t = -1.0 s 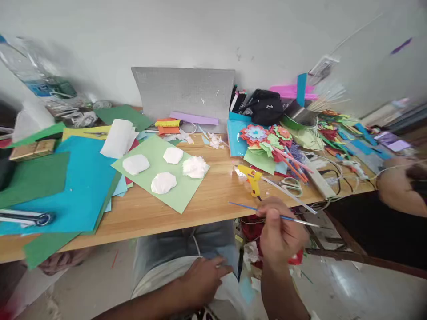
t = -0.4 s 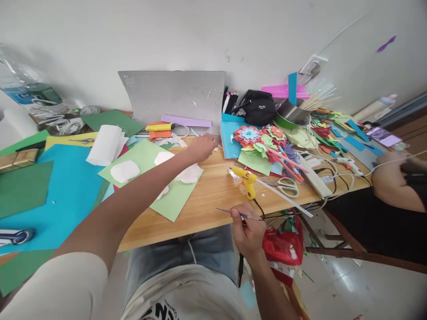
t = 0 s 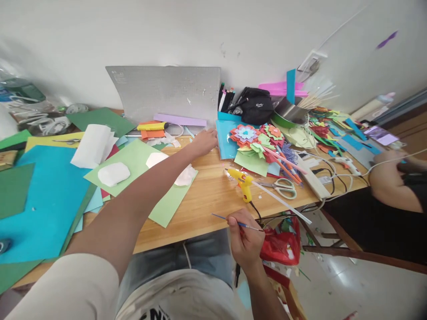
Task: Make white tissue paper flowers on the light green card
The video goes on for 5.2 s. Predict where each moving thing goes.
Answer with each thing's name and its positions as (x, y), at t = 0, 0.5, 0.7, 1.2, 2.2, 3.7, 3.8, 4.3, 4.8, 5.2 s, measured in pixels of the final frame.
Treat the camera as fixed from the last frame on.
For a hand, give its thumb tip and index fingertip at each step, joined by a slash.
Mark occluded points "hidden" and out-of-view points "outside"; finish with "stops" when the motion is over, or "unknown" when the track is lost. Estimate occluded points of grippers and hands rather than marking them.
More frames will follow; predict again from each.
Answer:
thin blue paintbrush: (239, 223) (227, 191) (201, 173) (198, 187) (197, 184) (197, 183) (196, 182) (184, 172) (180, 168) (192, 176)
left hand: (213, 144)/(214, 146) (195, 168)/(193, 167) (183, 179)/(183, 178) (182, 184)/(182, 184) (170, 169)/(169, 172) (175, 176)/(173, 178) (177, 172)/(170, 176) (177, 225)/(177, 215) (177, 229)/(179, 214) (174, 230)/(177, 214)
right hand: (231, 220)/(228, 225) (229, 185)/(220, 190) (189, 176)/(191, 174) (185, 183)/(188, 185) (194, 182)/(191, 184) (195, 182)/(191, 184) (193, 182)/(190, 184) (177, 174)/(176, 177) (174, 173)/(174, 177) (189, 175)/(188, 179)

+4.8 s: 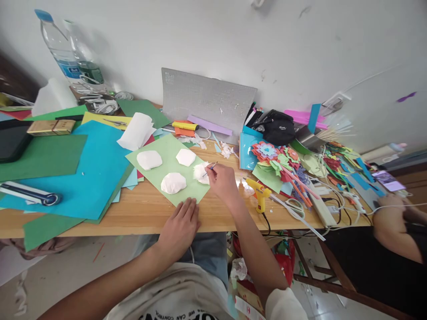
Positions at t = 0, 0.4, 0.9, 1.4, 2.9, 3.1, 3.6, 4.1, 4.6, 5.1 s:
thin blue paintbrush: (212, 166) (227, 175) (242, 198) (244, 197) (248, 195) (246, 199) (235, 191) (225, 184) (232, 187) (228, 184)
left hand: (198, 220)/(199, 207) (195, 221)/(198, 207) (216, 155)/(216, 156) (225, 142)/(226, 141) (211, 170)/(210, 169) (211, 170)/(210, 168) (207, 164)/(204, 164) (209, 172)/(206, 172) (205, 175)/(203, 175) (204, 174)/(202, 175)
right hand: (207, 169)/(205, 173) (225, 174)/(221, 177) (240, 196)/(236, 195) (242, 196)/(238, 194) (248, 196)/(240, 195) (244, 197)/(237, 196) (234, 189)/(227, 189) (223, 182)/(216, 182) (230, 185)/(223, 186) (227, 183)/(221, 183)

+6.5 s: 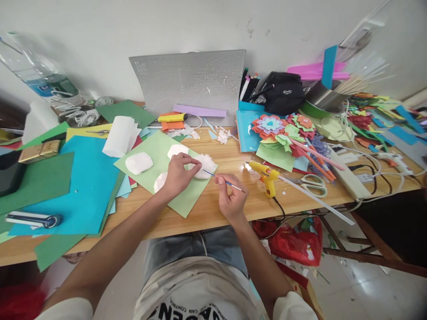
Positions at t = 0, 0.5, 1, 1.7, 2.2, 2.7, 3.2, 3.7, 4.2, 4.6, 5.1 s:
thin blue paintbrush: (224, 181) (226, 183) (225, 183) (220, 182) (215, 175) (205, 160) (209, 161) (212, 161) (207, 162) (202, 161) (204, 154)
left hand: (199, 164)/(200, 165) (204, 166)/(203, 168) (200, 164)/(199, 165) (199, 168)/(199, 168) (196, 166)/(197, 168) (197, 168)/(194, 164) (196, 167)/(193, 163) (197, 168)/(194, 164) (193, 166)/(194, 163) (191, 165)/(193, 162) (195, 175)/(195, 162)
right hand: (222, 181)/(215, 180) (224, 183)/(217, 181) (223, 184)/(217, 182) (217, 182)/(211, 181) (213, 174)/(208, 176) (203, 163)/(198, 167) (205, 163)/(200, 169) (208, 162)/(202, 167) (204, 163)/(199, 168) (201, 160)/(198, 167) (200, 162)/(199, 168)

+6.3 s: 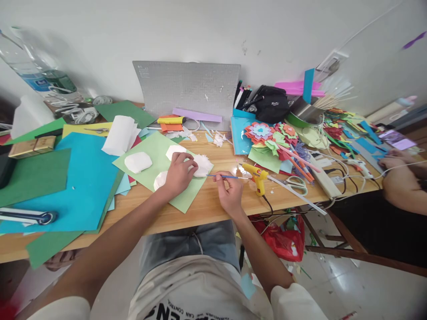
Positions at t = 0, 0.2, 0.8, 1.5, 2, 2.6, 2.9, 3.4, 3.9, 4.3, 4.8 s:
thin blue paintbrush: (228, 177) (227, 175) (230, 176) (220, 180) hidden hidden hidden hidden (216, 182) stops
small white tissue scrap: hidden hidden hidden hidden hidden hidden hidden hidden (196, 189) (200, 190) (205, 185)
left hand: (196, 166)/(197, 168) (198, 168)/(198, 166) (193, 160)/(192, 160) (187, 162)/(185, 164) (192, 193)/(195, 192) (190, 195)/(195, 191) (190, 194)/(195, 192) (189, 195)/(196, 191) (197, 191)/(195, 194) (205, 193)/(201, 197) (207, 188)/(204, 187)
right hand: (219, 177)/(215, 178) (220, 176)/(216, 178) (222, 175)/(217, 177) (223, 181)/(215, 174) (213, 178)/(202, 171) (206, 180)/(196, 171) (208, 175)/(197, 169) (206, 176)/(197, 170) (212, 190)/(210, 183) (203, 192)/(202, 192) (207, 186)/(206, 185)

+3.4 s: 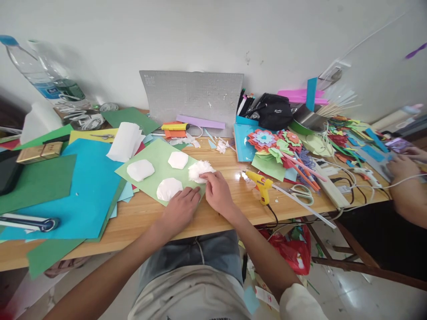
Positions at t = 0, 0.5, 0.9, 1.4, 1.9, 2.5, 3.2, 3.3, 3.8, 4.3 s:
yellow hot glue gun: (261, 182) (261, 182) (261, 182) (261, 182) (261, 182) (261, 182) (262, 183) (262, 183) (254, 189) (207, 199)
small white tissue scrap: hidden (199, 198) (204, 199) (209, 194) (207, 195) (195, 175) (198, 186) (196, 184) (192, 188) (189, 181)
left hand: (192, 203)/(198, 199) (200, 200)/(198, 203) (208, 203)/(205, 206) (211, 197)/(208, 195) (209, 196)/(207, 198) (198, 176)/(195, 178) (198, 184)/(196, 188) (196, 184)/(195, 187) (190, 185)/(190, 190) (184, 183)/(186, 185)
right hand: (210, 184)/(200, 177) (215, 199)/(213, 191) (206, 201)/(205, 201) (211, 195)/(210, 194) (210, 196)/(209, 197) (263, 211)/(268, 206) (259, 193)/(267, 188) (258, 191)/(264, 189) (247, 198)/(249, 194) (209, 205)/(208, 194)

